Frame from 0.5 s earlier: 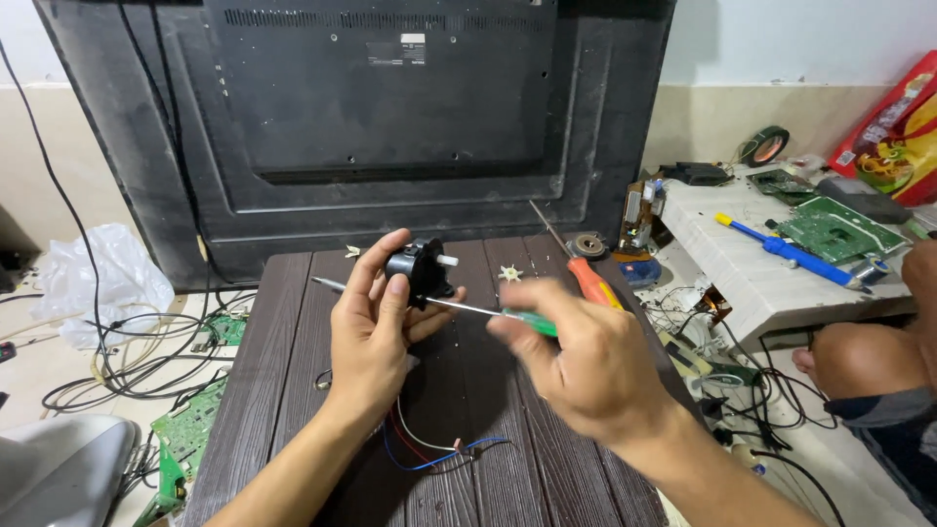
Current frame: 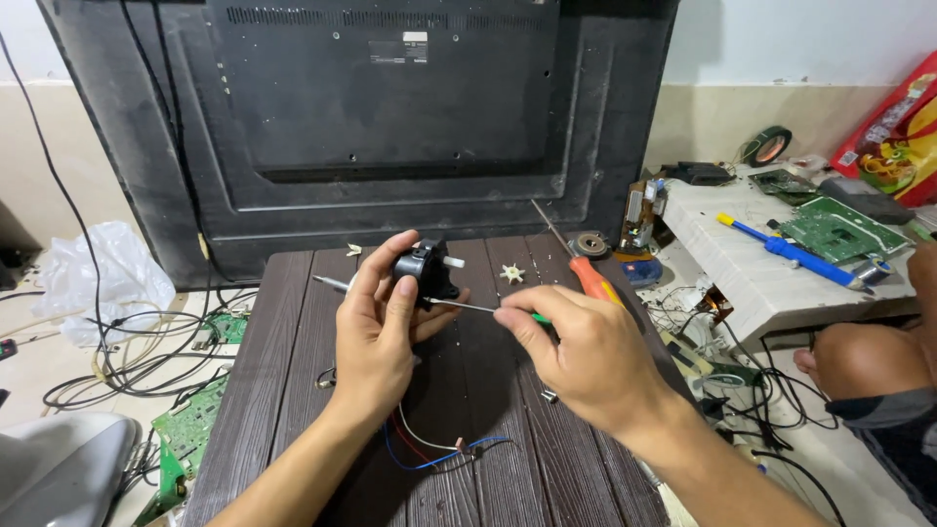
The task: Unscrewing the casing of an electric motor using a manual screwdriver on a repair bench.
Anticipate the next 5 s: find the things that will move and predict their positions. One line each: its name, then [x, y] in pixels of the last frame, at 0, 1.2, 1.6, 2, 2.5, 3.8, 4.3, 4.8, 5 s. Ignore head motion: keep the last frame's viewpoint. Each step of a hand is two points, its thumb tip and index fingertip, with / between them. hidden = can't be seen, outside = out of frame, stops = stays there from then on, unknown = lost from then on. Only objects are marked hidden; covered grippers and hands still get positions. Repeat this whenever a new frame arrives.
black motor casing with white shaft and wires: [425, 272] [456, 296] [460, 297] [441, 291] [396, 277] [414, 289] [414, 293] [406, 288] [407, 288]
green-handled screwdriver: [521, 315] [509, 338] [527, 361] [562, 288] [521, 326] [518, 325] [517, 318] [517, 312] [523, 311]
left hand: [410, 283]/[411, 237] [456, 313]/[460, 268] [449, 308]/[458, 267] [445, 311]/[432, 245] [377, 268]/[387, 233] [444, 298]/[435, 262] [445, 304]/[431, 261] [425, 286]/[418, 254] [422, 283]/[418, 253]
right hand: [506, 319]/[510, 308] [484, 331]/[481, 328] [497, 367]/[502, 362] [545, 319]/[540, 298] [514, 337]/[489, 305] [503, 325]/[484, 316] [515, 310]/[505, 317] [527, 287]/[525, 287] [499, 314]/[510, 303]

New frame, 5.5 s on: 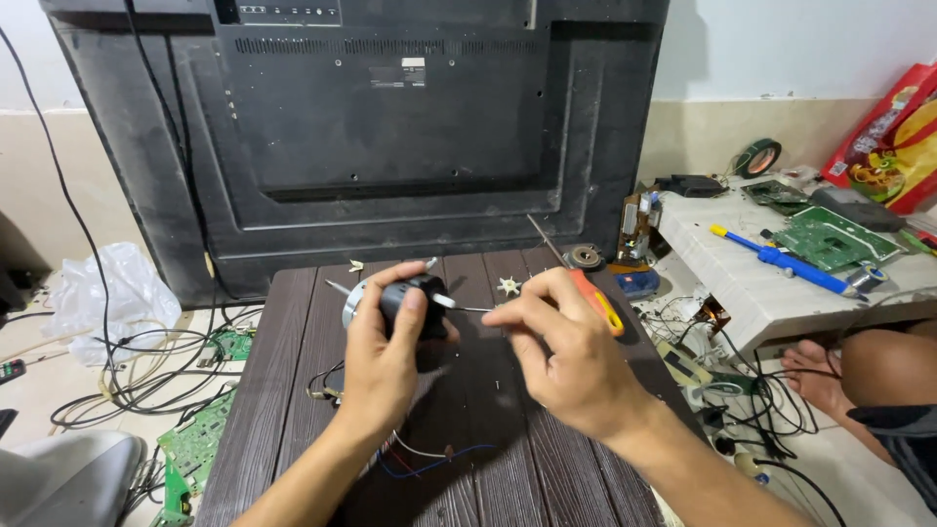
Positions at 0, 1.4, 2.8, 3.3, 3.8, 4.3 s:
black motor casing with white shaft and wires: [413, 305] [401, 300] [402, 302] [407, 304] [408, 306] [444, 323]
left hand: [419, 296]/[422, 269] [389, 284]/[403, 259] [399, 287]/[407, 262] [408, 289]/[413, 261] [413, 290]/[419, 265] [456, 322]/[460, 286]
right hand: [518, 333]/[491, 323] [514, 319]/[499, 306] [488, 335]/[506, 278] [511, 319]/[498, 314] [512, 329]/[506, 327] [521, 321]/[510, 288]

